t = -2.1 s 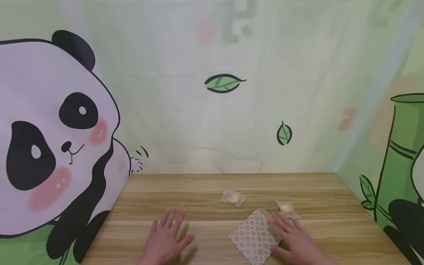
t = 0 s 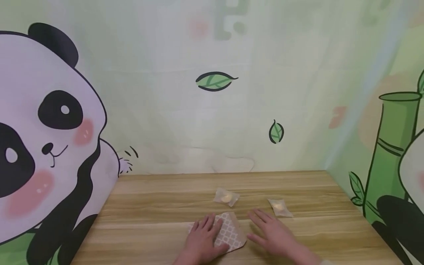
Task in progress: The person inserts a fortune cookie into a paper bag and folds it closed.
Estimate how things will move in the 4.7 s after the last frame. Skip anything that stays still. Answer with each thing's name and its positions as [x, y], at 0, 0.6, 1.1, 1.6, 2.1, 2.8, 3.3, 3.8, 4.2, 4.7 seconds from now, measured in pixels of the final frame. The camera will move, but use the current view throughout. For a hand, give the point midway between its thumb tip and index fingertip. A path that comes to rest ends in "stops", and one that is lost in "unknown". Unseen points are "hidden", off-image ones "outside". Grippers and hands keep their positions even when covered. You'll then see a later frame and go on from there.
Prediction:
patterned brown paper bag: [220, 233] [212, 241] stops
fortune cookie in clear wrapper: [227, 197] [227, 197] [227, 197] [227, 197] [227, 197] [227, 197] [225, 197] [226, 199] [240, 216] [249, 228]
left hand: [222, 224] [215, 232] [212, 233] [218, 233] [218, 234] [216, 232] stops
right hand: [243, 216] [232, 227] [223, 231] [224, 232] [224, 232] [227, 226] [223, 197] [223, 197] [237, 214] [246, 229]

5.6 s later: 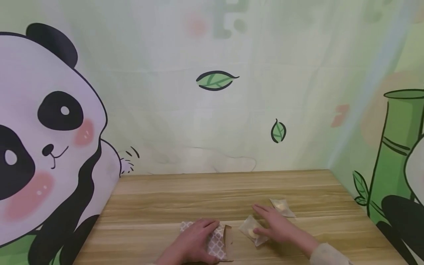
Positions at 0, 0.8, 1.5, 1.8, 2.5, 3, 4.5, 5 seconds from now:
fortune cookie in clear wrapper: [253, 231] [251, 232] [239, 234] [236, 238] [235, 240] [233, 240] hidden hidden
right hand: [247, 211] [246, 223] [235, 224] [236, 226] [232, 224] [229, 224] [240, 217] [270, 196]

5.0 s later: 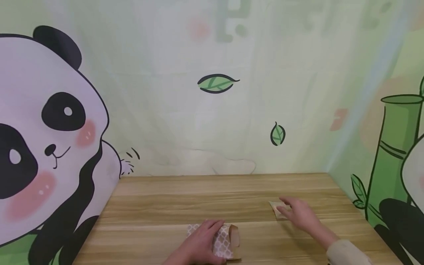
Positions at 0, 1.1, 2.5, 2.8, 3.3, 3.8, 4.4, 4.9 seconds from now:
fortune cookie in clear wrapper: [280, 210] [265, 232] [266, 231] [266, 234] [263, 238] [263, 242] [253, 230] [243, 237]
right hand: [270, 198] [258, 225] [259, 221] [258, 225] [254, 225] [255, 229] [250, 217] [241, 224]

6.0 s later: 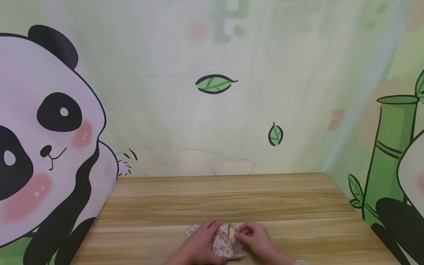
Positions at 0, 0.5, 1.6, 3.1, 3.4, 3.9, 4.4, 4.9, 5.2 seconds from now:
patterned brown paper bag: [215, 241] [217, 242] [217, 241] [226, 237] [230, 237] [234, 238] stops
left hand: [221, 230] [224, 230] [224, 230] [228, 224] [224, 209] [225, 211] [219, 207] stops
right hand: [231, 227] [233, 228] [237, 224] [237, 219] [240, 212] [235, 206] [243, 206] [242, 212] [244, 211]

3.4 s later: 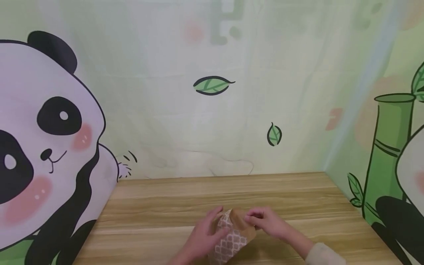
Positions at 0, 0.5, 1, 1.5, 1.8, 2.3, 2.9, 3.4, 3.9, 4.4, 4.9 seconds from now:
patterned brown paper bag: [229, 237] [234, 238] [231, 237] [232, 236] [234, 236] [236, 238] stops

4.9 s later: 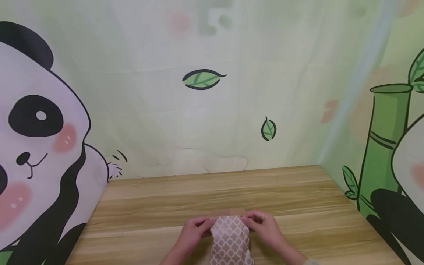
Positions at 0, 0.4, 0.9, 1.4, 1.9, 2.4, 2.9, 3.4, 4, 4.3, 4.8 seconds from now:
left hand: [214, 212] [211, 213] [211, 214] [209, 212] [212, 211] [212, 216] [213, 217] [213, 218] [219, 218] stops

